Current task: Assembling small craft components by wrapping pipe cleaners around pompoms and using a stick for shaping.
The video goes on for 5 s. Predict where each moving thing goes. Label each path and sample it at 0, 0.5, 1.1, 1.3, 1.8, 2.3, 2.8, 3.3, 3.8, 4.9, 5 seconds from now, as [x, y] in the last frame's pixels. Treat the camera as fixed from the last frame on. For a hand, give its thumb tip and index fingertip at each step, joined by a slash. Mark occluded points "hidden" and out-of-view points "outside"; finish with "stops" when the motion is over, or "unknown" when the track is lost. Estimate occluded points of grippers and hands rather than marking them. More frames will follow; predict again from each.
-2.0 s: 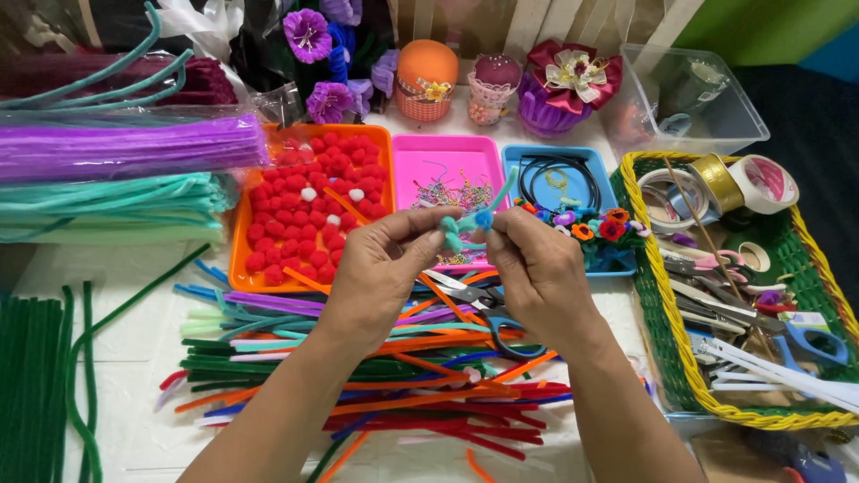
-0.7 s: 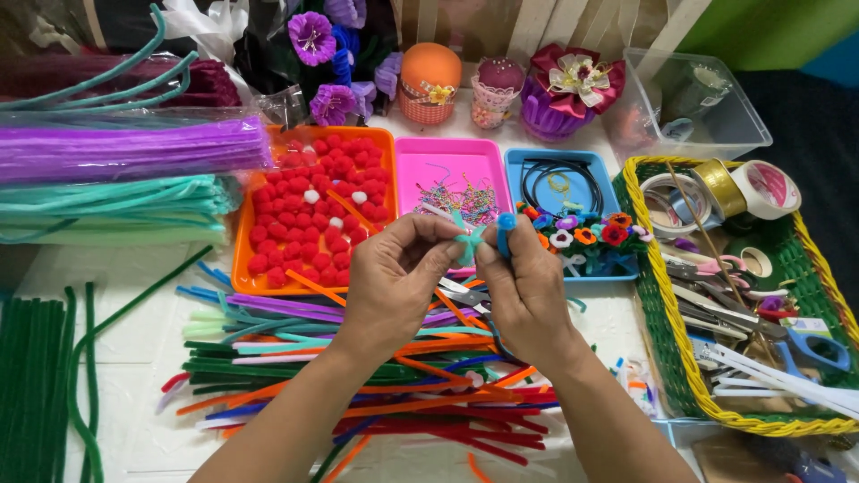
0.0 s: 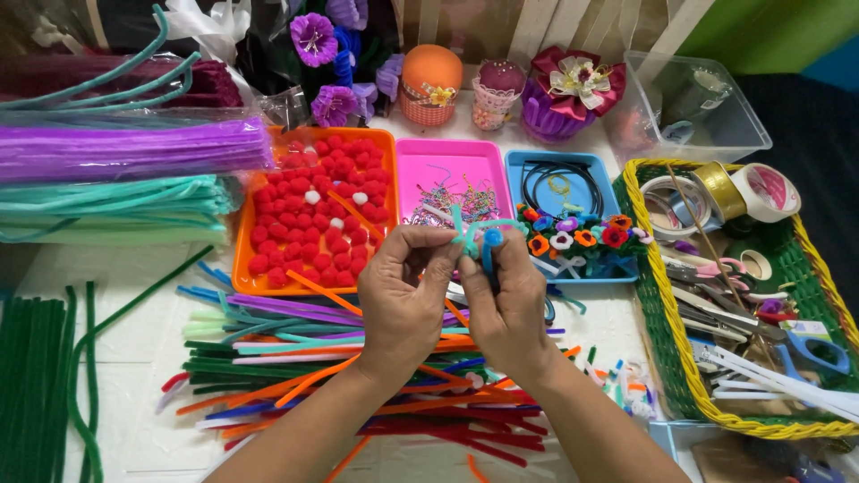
mint pipe cleaner flower with blue center: [467, 237] [467, 235] [470, 249] [467, 253] [470, 248] [463, 251] [453, 234] [463, 250] [477, 272] [484, 258] [485, 265]
blue pipe cleaner: [490, 247] [498, 237] [476, 253] [468, 255] [611, 236] [589, 241] [480, 239] [475, 247] hidden [458, 206] [452, 214]
left hand: [459, 244]/[453, 238] [470, 243]/[472, 216] [461, 243]/[468, 229] [459, 243]/[469, 230] [460, 235]/[477, 226] [471, 248]/[473, 228] [450, 226]/[454, 213] [460, 238]/[463, 231] [471, 260]/[479, 254] [483, 258]/[482, 246] [484, 266]/[481, 254]
right hand: [474, 252]/[471, 267] [472, 246]/[466, 254] [502, 248]/[480, 251] [499, 249]/[471, 248] [490, 241]/[475, 247] [484, 245]/[475, 258] [481, 255]/[487, 237] [492, 259]/[471, 241] [495, 258]/[477, 260] [502, 246]/[490, 257] [499, 250]/[490, 262]

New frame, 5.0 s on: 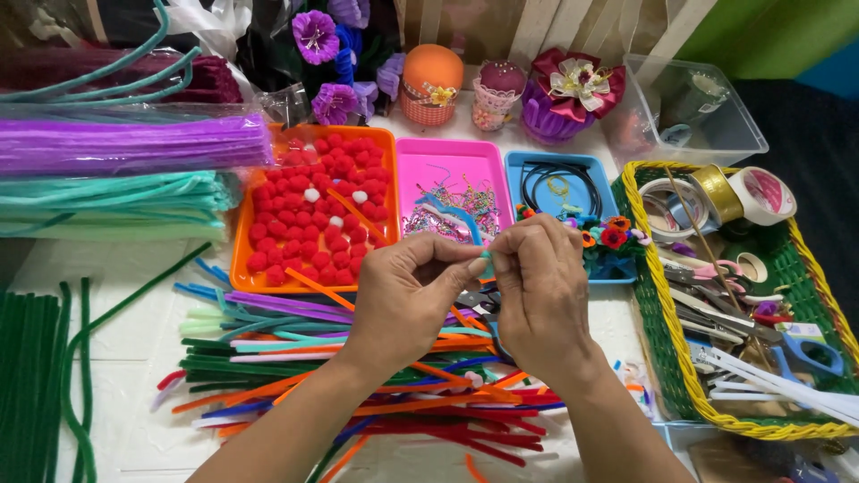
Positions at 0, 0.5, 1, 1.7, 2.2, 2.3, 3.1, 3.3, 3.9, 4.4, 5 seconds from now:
mint pipe cleaner flower with blue center: [486, 263] [484, 273] [479, 254] [488, 287] [484, 287] [480, 274] [474, 276] [481, 269] [488, 270] [479, 269] [446, 228]
blue pipe cleaner: [454, 212] [464, 239] [489, 324] [514, 346] [500, 345] [497, 347] hidden hidden [459, 248] [461, 248] [468, 256]
left hand: [485, 265]/[482, 252] [480, 270]/[479, 261] [472, 249]/[484, 223] [477, 278]/[505, 265] [480, 287]/[489, 277] [466, 271]/[494, 258] [469, 274]/[481, 266] [471, 267]/[488, 263] [497, 281]/[508, 269] [493, 281]/[508, 269] [460, 237]/[467, 239]
right hand: [500, 249]/[491, 261] [499, 261]/[491, 276] [497, 254]/[466, 238] [496, 291]/[451, 259] [477, 296]/[448, 279] [485, 289]/[453, 250] [479, 279]/[462, 290] [482, 279]/[449, 250] [489, 278]/[481, 298] [489, 279]/[460, 287] [471, 266]/[463, 292]

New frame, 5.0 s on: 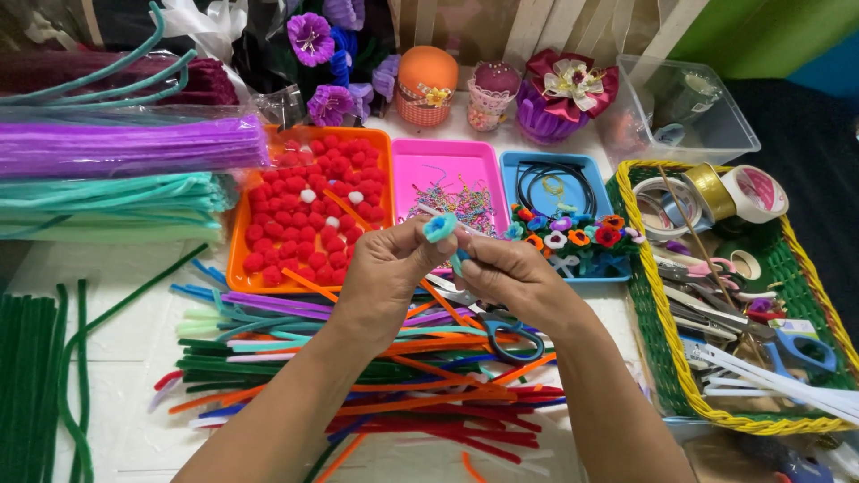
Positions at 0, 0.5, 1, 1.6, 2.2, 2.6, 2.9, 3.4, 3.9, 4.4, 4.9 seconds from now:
mint pipe cleaner flower with blue center: [440, 228] [387, 201] [352, 279] [356, 293] [377, 208] [395, 234] [396, 241] [402, 247] [417, 253] [436, 274] [442, 275]
blue pipe cleaner: [462, 255] [449, 322] [445, 367] [415, 397] [459, 307] [436, 330] [434, 333] [442, 337] [448, 347] [451, 357] [451, 360]
scissors with blue and black handles: [487, 314] [487, 314] [487, 314] [479, 308] [537, 259] [491, 332] [479, 350] [485, 352] [477, 341] [473, 323] [472, 317]
left hand: [454, 237]/[461, 239] [404, 208]/[409, 196] [370, 286]/[375, 269] [377, 301]/[382, 285] [398, 210]/[401, 193] [409, 244]/[418, 230] [410, 250]/[417, 240] [415, 252]/[428, 244] [427, 261]/[428, 245] [447, 280]/[447, 268] [453, 280]/[452, 271]
right hand: [465, 265]/[457, 291] [496, 225]/[469, 243] [494, 254]/[501, 260] [509, 332]/[516, 309] [560, 310]/[577, 275] [523, 376]/[487, 371] [523, 396]/[486, 403] [532, 394]/[491, 410] [520, 379]/[479, 402] [513, 365]/[468, 386] [496, 355]/[468, 380]

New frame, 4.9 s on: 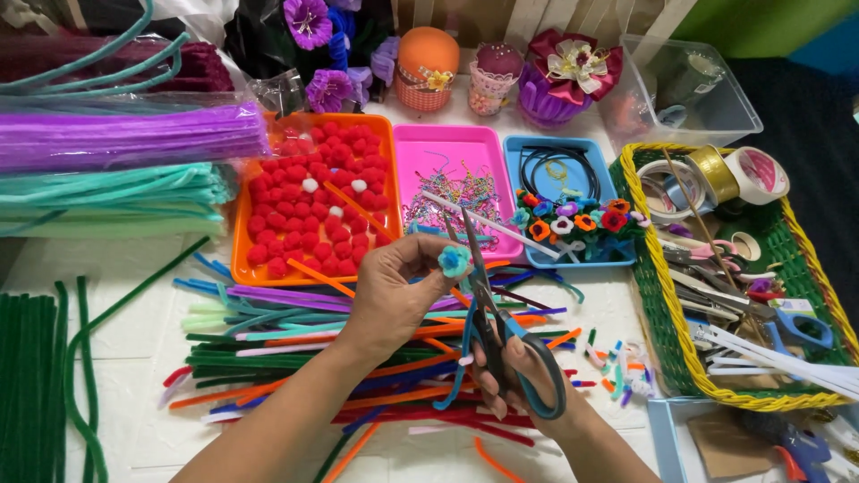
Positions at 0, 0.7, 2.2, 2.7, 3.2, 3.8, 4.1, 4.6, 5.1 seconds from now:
mint pipe cleaner flower with blue center: [455, 262] [425, 237] [399, 210] [386, 206] [408, 205] [423, 212] stops
scissors with blue and black handles: [486, 303] [488, 292] [508, 253] [513, 307] stops
left hand: [466, 267]/[464, 258] [440, 246]/[436, 231] [415, 216]/[413, 207] [403, 211]/[403, 208] [422, 219]/[415, 202] [400, 213]/[395, 184] [400, 232]/[401, 206] [392, 285]/[398, 275] [389, 323]/[381, 320]
right hand: [510, 340]/[480, 365] [527, 318]/[472, 357] [525, 269]/[541, 262] [453, 237]/[445, 272] [468, 220]/[459, 253] [472, 217]/[475, 218] [476, 210]/[471, 211] [444, 241]/[444, 240] [445, 245]/[445, 241]

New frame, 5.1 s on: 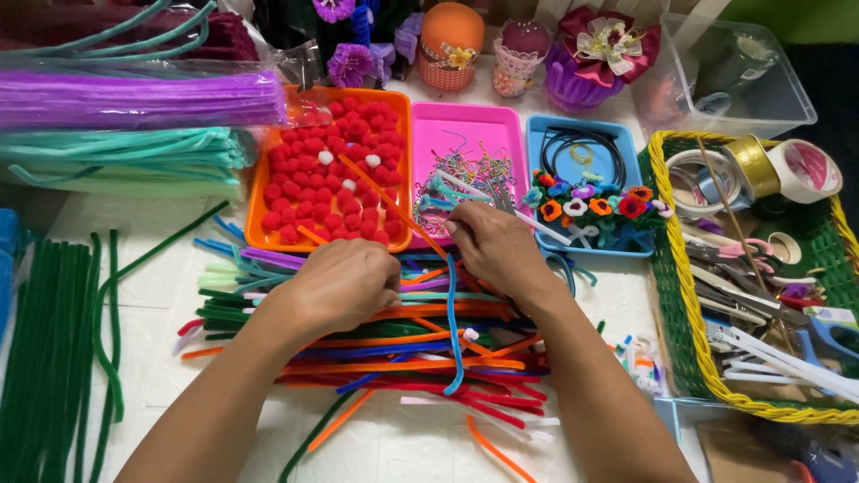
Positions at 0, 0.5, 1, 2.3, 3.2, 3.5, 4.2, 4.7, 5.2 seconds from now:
white plastic stick: [503, 208] [503, 208] [503, 208] [528, 221] [437, 152] [432, 178] [409, 179] [446, 228] [460, 240]
long mint pipe cleaner: [275, 275] [272, 245] [387, 220] [588, 165] [554, 189] [540, 222] [518, 231] [560, 249] [547, 237]
left hand: [390, 298]/[384, 295] [357, 248]/[350, 262] [354, 238]/[368, 216] [474, 193]/[478, 192] [459, 160]/[443, 157] [438, 190]/[441, 178] [448, 185]/[459, 186] [467, 251]/[473, 238] [477, 276]/[483, 255]
right hand: [452, 226]/[453, 222] [501, 200]/[487, 202] [469, 220]/[474, 232] [588, 176]/[570, 178] [563, 197]/[539, 171] [535, 225]/[518, 209] [484, 226]/[473, 213] [539, 244]/[528, 257] [532, 238]/[532, 253]

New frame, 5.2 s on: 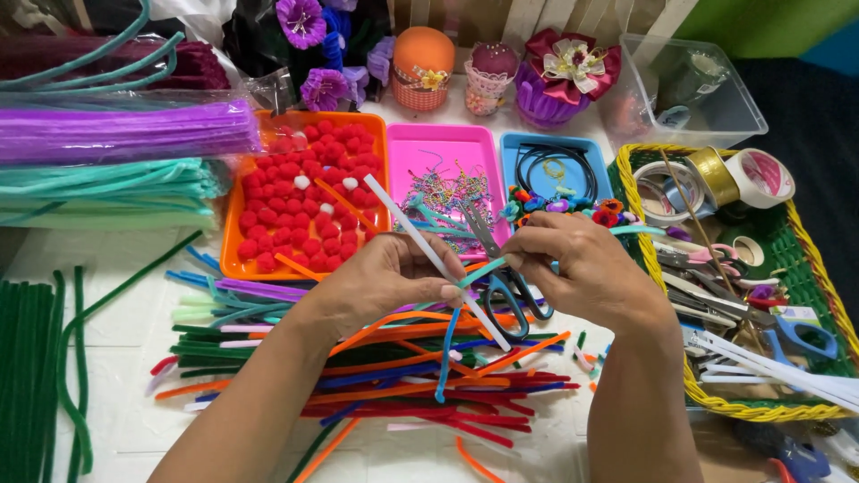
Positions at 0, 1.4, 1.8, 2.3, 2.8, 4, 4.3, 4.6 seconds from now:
white plastic stick: [438, 263] [391, 226] [386, 228] [438, 267] [396, 229] [388, 216] [379, 220] [413, 240]
long mint pipe cleaner: [523, 254] [451, 236] [452, 248] [478, 279] [448, 235] [443, 224] [446, 236] [464, 272]
left hand: [458, 296]/[462, 273] [434, 228]/[433, 213] [432, 227]/[437, 218] [465, 298]/[467, 272] [437, 239]/[432, 222] [428, 226]/[418, 213] [431, 237]/[429, 224] [448, 268]/[448, 256]
right hand: [509, 255]/[511, 270] [445, 270]/[453, 282] [470, 273]/[466, 282] [497, 249]/[486, 276] [447, 264]/[432, 293] [443, 255]/[421, 278] [459, 271]/[462, 290] [495, 260]/[485, 286]

